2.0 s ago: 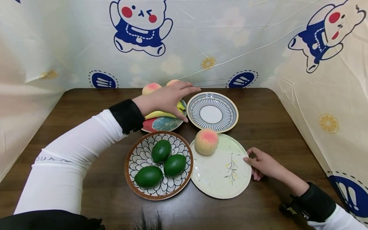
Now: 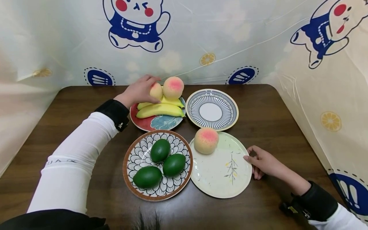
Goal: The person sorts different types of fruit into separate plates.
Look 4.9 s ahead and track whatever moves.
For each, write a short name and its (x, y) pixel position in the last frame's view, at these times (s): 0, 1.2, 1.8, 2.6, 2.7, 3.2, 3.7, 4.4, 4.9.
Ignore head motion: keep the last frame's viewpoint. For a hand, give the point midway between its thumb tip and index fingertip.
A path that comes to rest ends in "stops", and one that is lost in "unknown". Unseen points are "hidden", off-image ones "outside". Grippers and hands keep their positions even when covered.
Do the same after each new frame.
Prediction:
pink and yellow peach: (154, 92) (151, 89) (155, 81) (188, 96) (193, 100) (222, 128) (226, 156) (213, 174) (209, 172)
left hand: (158, 90) (154, 89) (158, 82) (192, 99) (198, 103) (227, 135) (232, 165) (216, 183) (210, 181)

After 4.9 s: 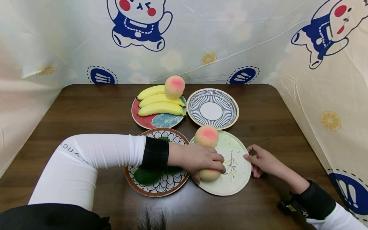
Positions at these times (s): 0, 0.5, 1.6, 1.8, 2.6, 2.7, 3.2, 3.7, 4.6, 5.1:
pink and yellow peach: (175, 86) (175, 86) (175, 86) (175, 86) (179, 87) (179, 87) (179, 88) (178, 87) (201, 82) (229, 99)
left hand: (211, 179) (212, 180) (194, 93) (190, 91) (183, 90) (182, 90) (182, 91) (180, 87) (207, 84) (235, 104)

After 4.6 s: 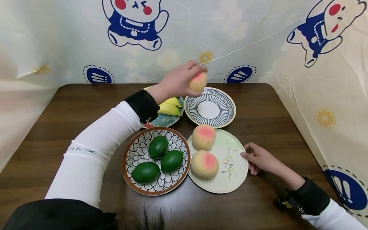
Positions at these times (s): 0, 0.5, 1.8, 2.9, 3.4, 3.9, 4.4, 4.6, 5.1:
pink and yellow peach: (197, 81) (226, 98) (232, 146) (230, 147) (229, 147) (229, 147) (225, 147) stops
left hand: (203, 83) (231, 102) (236, 154) (233, 157) (237, 154) (236, 155) (225, 159) (214, 167) (166, 112)
right hand: (241, 155) (241, 156) (242, 154) (241, 154) (241, 152) (240, 114) (226, 103) stops

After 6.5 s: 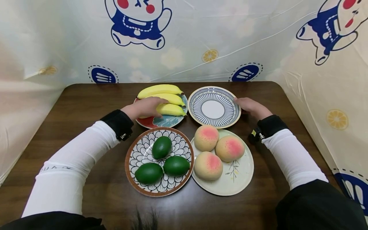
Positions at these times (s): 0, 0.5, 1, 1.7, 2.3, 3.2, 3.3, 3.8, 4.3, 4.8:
yellow banana: (164, 109) (165, 109) (163, 107) (171, 87) (202, 81) (218, 98) (218, 102) (217, 108) (217, 112) (216, 112)
left hand: (163, 110) (163, 112) (160, 109) (169, 90) (197, 83) (215, 99) (215, 103) (214, 109) (215, 112) (215, 113)
right hand: (233, 102) (235, 109) stops

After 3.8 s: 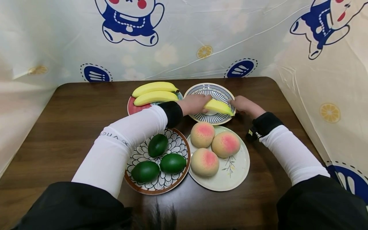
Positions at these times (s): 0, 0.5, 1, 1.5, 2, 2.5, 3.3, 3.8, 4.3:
left hand: (209, 106) (210, 109) (211, 110) (201, 103) (177, 93) (157, 95) (151, 98) (153, 102) (150, 98)

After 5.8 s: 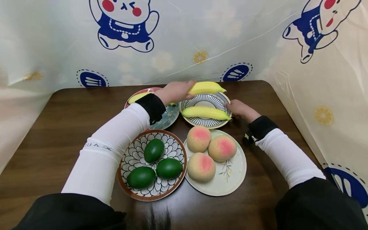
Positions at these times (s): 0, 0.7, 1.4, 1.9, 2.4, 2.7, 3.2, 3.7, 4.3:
yellow banana: (201, 88) (205, 99) (205, 103) stops
left hand: (194, 91) (201, 99) (200, 101) (202, 102) (196, 90) (178, 79) (147, 95) (145, 100) (150, 101)

